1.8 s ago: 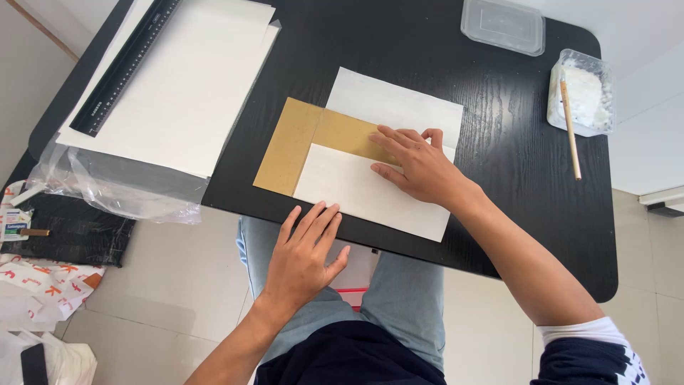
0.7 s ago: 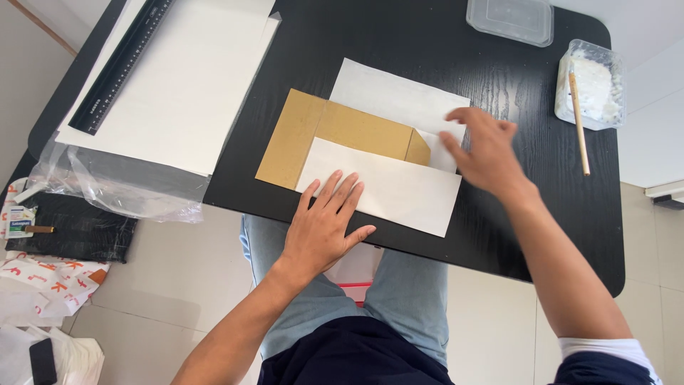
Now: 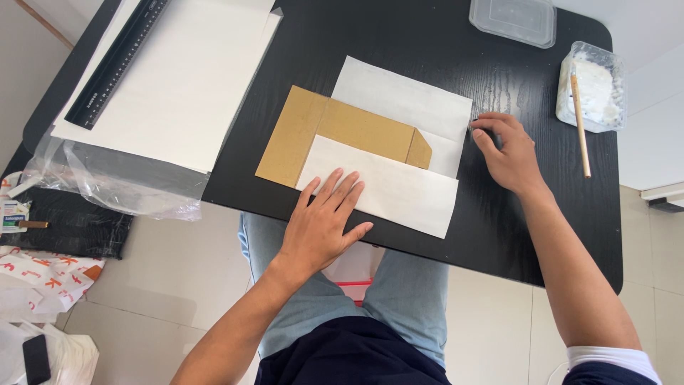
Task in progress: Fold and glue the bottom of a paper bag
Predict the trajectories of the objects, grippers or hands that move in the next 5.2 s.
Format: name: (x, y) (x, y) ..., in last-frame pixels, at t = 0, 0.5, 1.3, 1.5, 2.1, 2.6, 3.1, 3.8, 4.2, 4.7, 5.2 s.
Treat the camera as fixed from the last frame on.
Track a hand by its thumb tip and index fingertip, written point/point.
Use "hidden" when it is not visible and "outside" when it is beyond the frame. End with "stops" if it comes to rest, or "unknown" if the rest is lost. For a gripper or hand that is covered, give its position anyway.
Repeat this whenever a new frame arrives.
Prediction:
brown cardboard template: (324, 128) (324, 128) (324, 128) (324, 128) (324, 128) (324, 128) (326, 121) (301, 124) stops
left hand: (372, 226)/(361, 184) (372, 226)/(362, 184) (372, 225)/(361, 184) (370, 223)/(360, 183) (369, 224)/(359, 183) (370, 223)/(360, 183) (373, 209)/(364, 176) (377, 192)/(374, 166) stops
right hand: (475, 130)/(471, 127) (478, 132)/(468, 124) (487, 99)/(479, 87) (481, 69)/(470, 67) (408, 69)/(409, 76) (417, 65)/(415, 70) (417, 81)/(417, 83) (398, 133)/(398, 133) (395, 141)/(394, 141) (398, 129)/(400, 128) (399, 131)/(401, 131)

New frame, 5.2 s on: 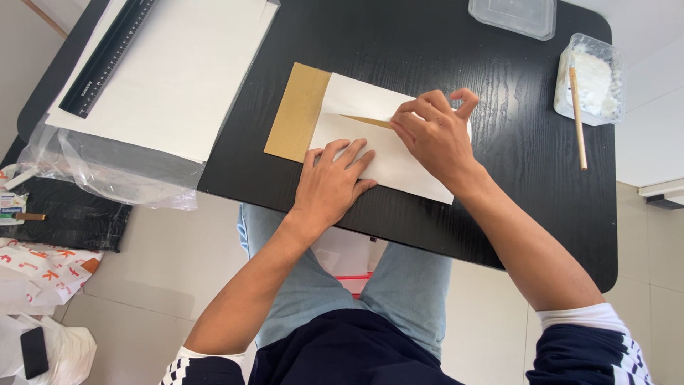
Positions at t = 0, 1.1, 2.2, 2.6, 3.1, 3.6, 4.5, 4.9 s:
left hand: (376, 181)/(372, 154) (377, 180)/(373, 152) (378, 180)/(373, 152) (377, 180)/(373, 152) (376, 180)/(373, 152) (377, 180)/(374, 152) (383, 181)/(376, 154) (390, 161)/(368, 127)
right hand: (396, 121)/(398, 120) (390, 133)/(390, 135) (387, 132)/(391, 135) (387, 133)/(390, 135) (385, 140)/(390, 137) (375, 170)/(388, 136) (425, 178)/(457, 147) (426, 179)/(457, 148)

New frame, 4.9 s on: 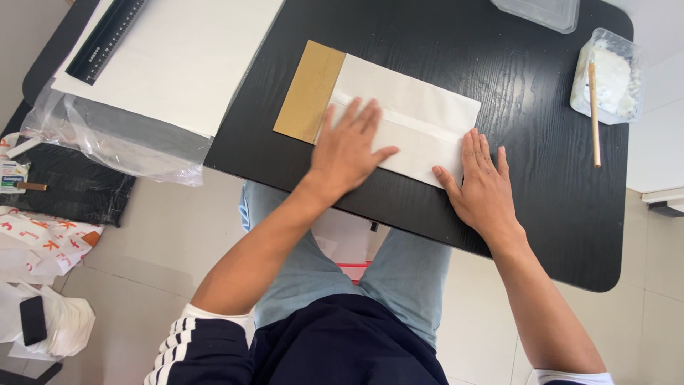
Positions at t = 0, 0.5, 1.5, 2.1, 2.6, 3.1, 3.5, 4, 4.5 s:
white paper bag sheet: (398, 121) (390, 116) (361, 149) (361, 138) (360, 138) (359, 137) (367, 139) (368, 136) (371, 129)
brown cardboard template: (309, 92) (305, 70) (358, 55) (364, 43) (370, 41) (371, 41) (371, 44) (371, 42) (358, 38)
left hand: (399, 148)/(378, 112) (348, 129)/(309, 86) (329, 69)/(345, 58) (327, 57)/(335, 52) (335, 60)/(339, 50) (336, 64)/(341, 53) (338, 72)/(338, 52) (341, 70)/(338, 53) (330, 69)/(328, 54)
right hand: (434, 169)/(467, 139) (472, 158)/(494, 134) (382, 112)/(367, 102) (372, 98)/(364, 70) (372, 101)/(368, 75) (372, 100)/(367, 74) (327, 173)/(314, 132) (323, 260)/(295, 193) (316, 250)/(289, 201)

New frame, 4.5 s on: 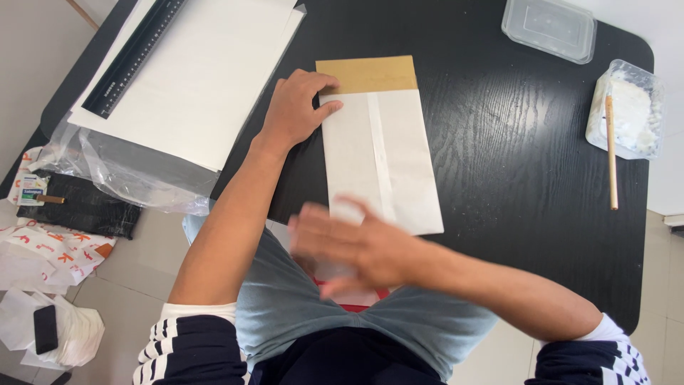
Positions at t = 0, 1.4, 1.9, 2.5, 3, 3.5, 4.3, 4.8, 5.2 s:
white paper bag sheet: (378, 163) (387, 159) (395, 151) (397, 151) (396, 153) (387, 162) (382, 162) (366, 164) (364, 165)
right hand: (319, 294)/(293, 245) (434, 258)/(459, 213) (312, 243)/(336, 181) (344, 278)/(362, 223) (384, 255)/(382, 220) (365, 147)/(368, 104) (371, 128)/(365, 107) (377, 121)/(370, 99) (375, 128)/(362, 122)

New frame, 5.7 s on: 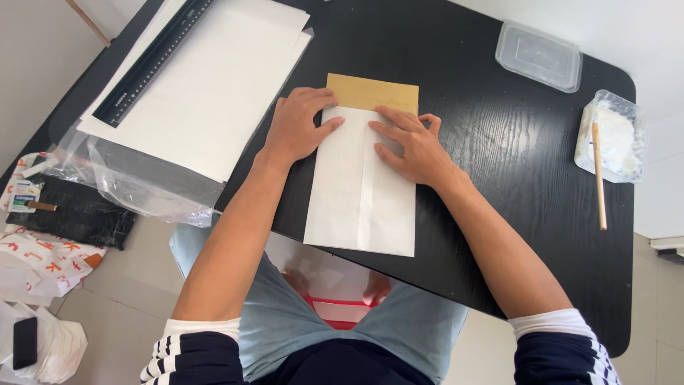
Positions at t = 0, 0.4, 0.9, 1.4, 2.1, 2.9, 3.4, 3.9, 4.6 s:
white paper bag sheet: (364, 180) (364, 182) (363, 180) (364, 181) (365, 177) (367, 174) (367, 175) (369, 173) (374, 169)
right hand: (378, 147)/(371, 128) (382, 159)/(372, 141) (380, 175)/(372, 161) (378, 188)/(362, 177) (368, 197)/(358, 165) (326, 295)/(305, 247) (316, 280)/(306, 215) (336, 242)/(342, 179) (389, 257)/(413, 200)

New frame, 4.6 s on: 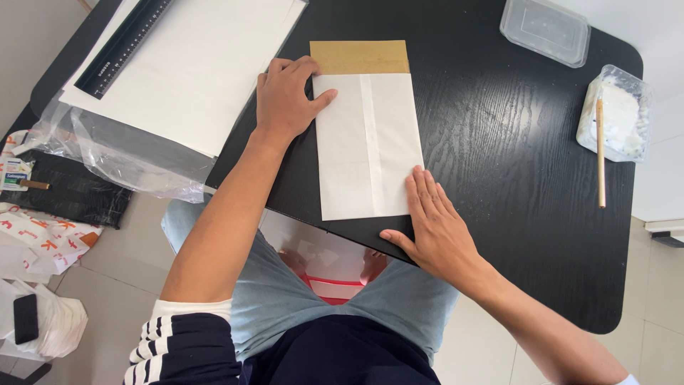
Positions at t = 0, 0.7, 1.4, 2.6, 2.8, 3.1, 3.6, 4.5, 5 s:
left hand: (333, 92)/(318, 78) (331, 93)/(314, 81) (329, 94)/(313, 81) (328, 105)/(325, 95) (331, 154)/(337, 133) (328, 222)/(334, 184) (330, 255)/(335, 226) (338, 230)/(328, 214) (339, 208)/(339, 193)
right hand: (384, 234)/(409, 176) (379, 272)/(376, 242) (340, 265)/(362, 211) (346, 248)/(358, 217) (353, 250)/(356, 210) stops

